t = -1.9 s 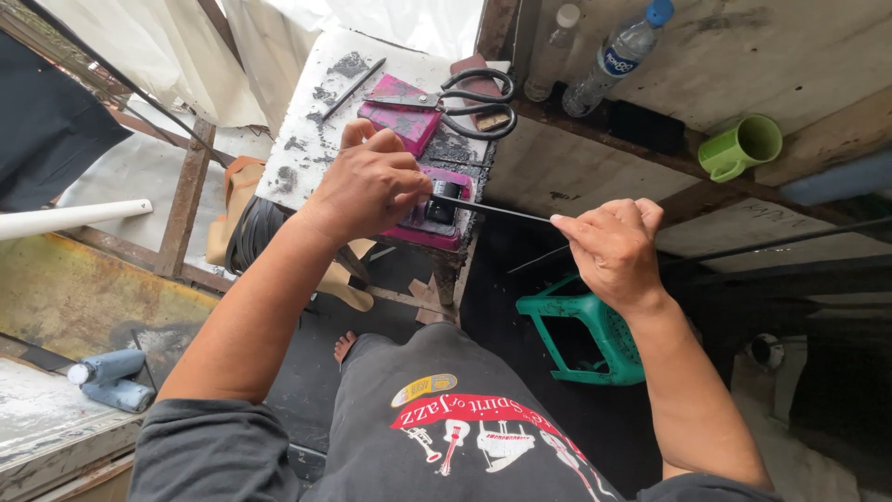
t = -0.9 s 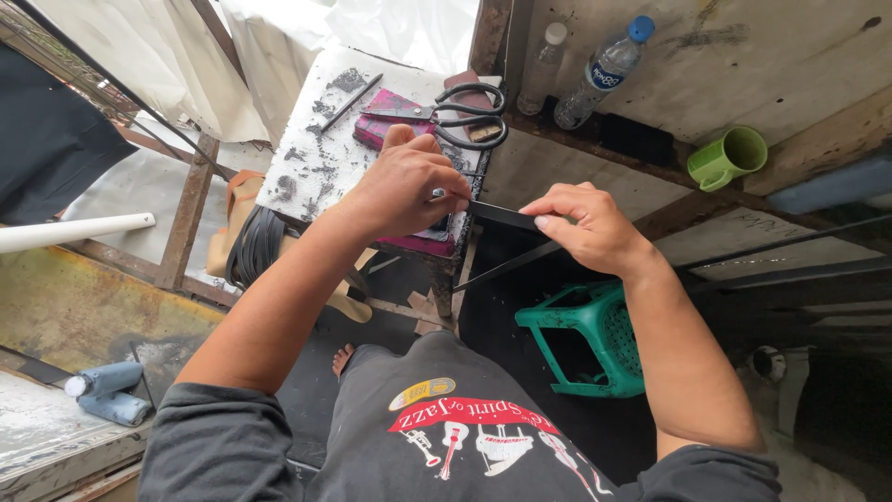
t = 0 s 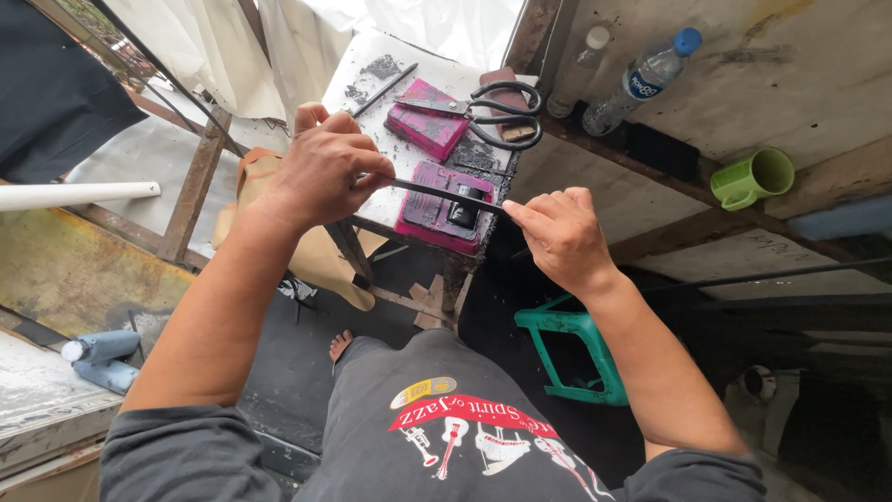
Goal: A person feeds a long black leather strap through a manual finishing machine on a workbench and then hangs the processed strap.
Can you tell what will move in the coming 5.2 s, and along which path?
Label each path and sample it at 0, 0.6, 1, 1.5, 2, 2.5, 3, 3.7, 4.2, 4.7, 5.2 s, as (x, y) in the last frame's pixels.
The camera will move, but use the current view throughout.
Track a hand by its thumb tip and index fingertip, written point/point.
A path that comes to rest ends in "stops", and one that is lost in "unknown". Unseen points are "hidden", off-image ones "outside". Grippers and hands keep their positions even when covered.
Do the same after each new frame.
long black leather strap: (449, 195) (517, 214) (539, 221) (536, 222) (530, 225) (507, 212) (518, 218) (572, 215) (548, 179) (527, 179) (559, 189)
left hand: (392, 175)/(389, 178) (450, 195)/(448, 199) (469, 203)/(471, 208) (466, 201)/(462, 203) (461, 196)/(462, 193) (446, 188)/(447, 185) (454, 197)/(450, 199) (493, 202)/(493, 201) (472, 189)/(468, 191) (467, 196)/(467, 197) (489, 211)/(488, 211)
right hand: (518, 214)/(507, 210) (585, 234)/(571, 229) (606, 242)/(593, 239) (609, 246)/(596, 243) (601, 244)/(586, 236) (571, 235)/(561, 226) (579, 240)/(571, 235) (646, 231)/(639, 230) (620, 207)/(610, 211) (602, 208)/(588, 210) (633, 223)/(621, 220)

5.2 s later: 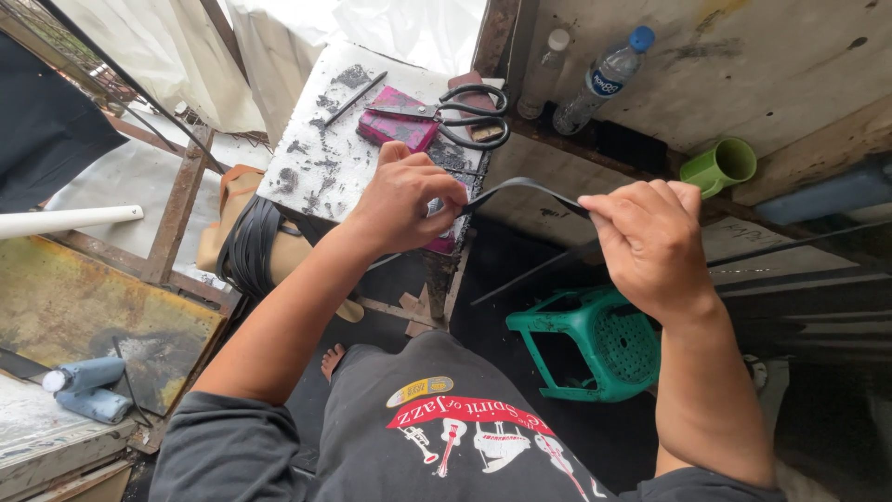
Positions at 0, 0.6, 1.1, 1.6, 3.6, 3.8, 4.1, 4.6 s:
long black leather strap: (523, 183) (554, 287) (528, 341) (349, 377) (122, 401) (21, 419) outside outside
left hand: (459, 209)/(458, 208) (494, 278)/(501, 279) (497, 348)/(500, 342) (185, 494)/(177, 469) unknown
right hand: (594, 210)/(582, 209) (619, 292)/(603, 289) (561, 331)/(543, 338) (397, 385)/(382, 388) (1, 381)/outside outside outside outside

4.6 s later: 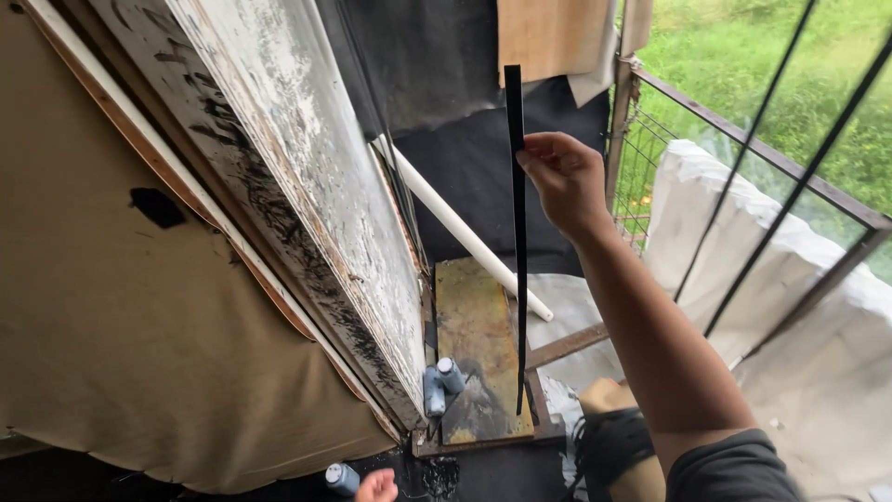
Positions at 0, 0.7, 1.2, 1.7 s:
long black leather strap: (521, 244) (447, 129) (416, 92) (410, 78)
left hand: (398, 478)/(394, 462) (323, 54)/(292, 24) outside outside
right hand: (521, 155)/(518, 146) (438, 60)/(438, 50) (403, 22)/(401, 14) outside

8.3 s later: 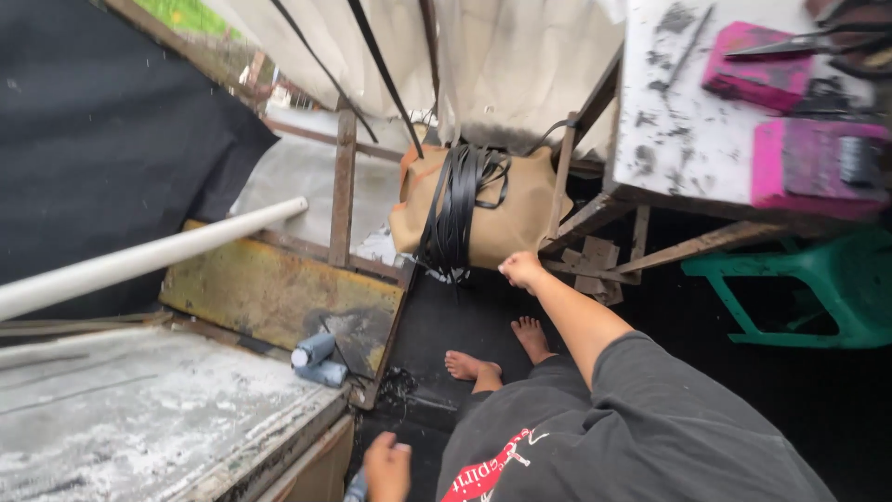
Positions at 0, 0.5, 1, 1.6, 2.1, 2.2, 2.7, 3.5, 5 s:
long black leather strap: hidden hidden (463, 217) (548, 340) (613, 363) (637, 362) (780, 316) (808, 315) outside
right hand: (499, 267)/(506, 273) (450, 221)/(460, 223) (465, 234)/(467, 240) (591, 360)/(596, 367) (734, 397)/(733, 402) (772, 391)/(770, 398) outside outside outside

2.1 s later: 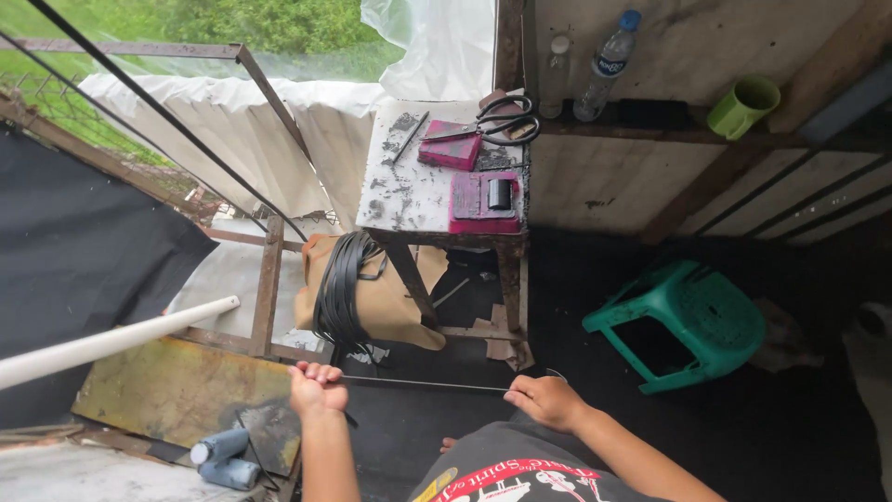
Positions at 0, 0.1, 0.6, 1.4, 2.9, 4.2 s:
long black leather strap: (425, 383) (438, 377) (516, 317) (501, 305) (544, 324) (601, 265)
left hand: (291, 366)/(303, 364) (281, 358)/(296, 358) (305, 312)/(330, 305) (237, 311)/(262, 297) (536, 331)/(539, 315) (581, 295)/(587, 284)
right hand: (510, 395)/(517, 402) (539, 385)/(545, 394) (667, 322)/(672, 333) (678, 293)/(670, 284) (555, 324)/(553, 323) (610, 252)/(625, 263)

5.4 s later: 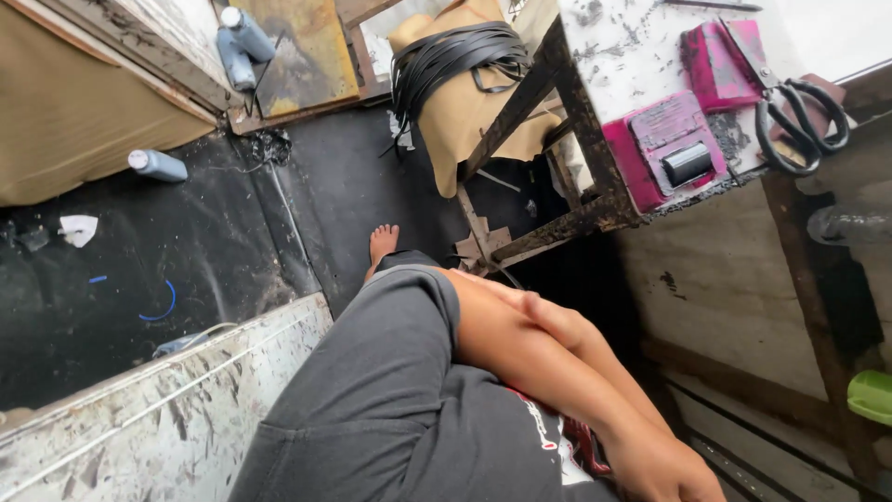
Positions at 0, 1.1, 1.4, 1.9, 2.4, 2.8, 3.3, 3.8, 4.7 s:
long black leather strap: hidden (653, 332) (648, 219) (720, 96) (709, 95) (696, 70) outside outside (640, 52)
right hand: (720, 350)/(670, 331) (714, 389)/(723, 354) (734, 323)/(733, 320) (719, 191)/(748, 187) (706, 166)/(723, 170) (712, 167)/(722, 169) (708, 156)/(716, 135) (700, 149)/(705, 135) (706, 167)/(698, 157)

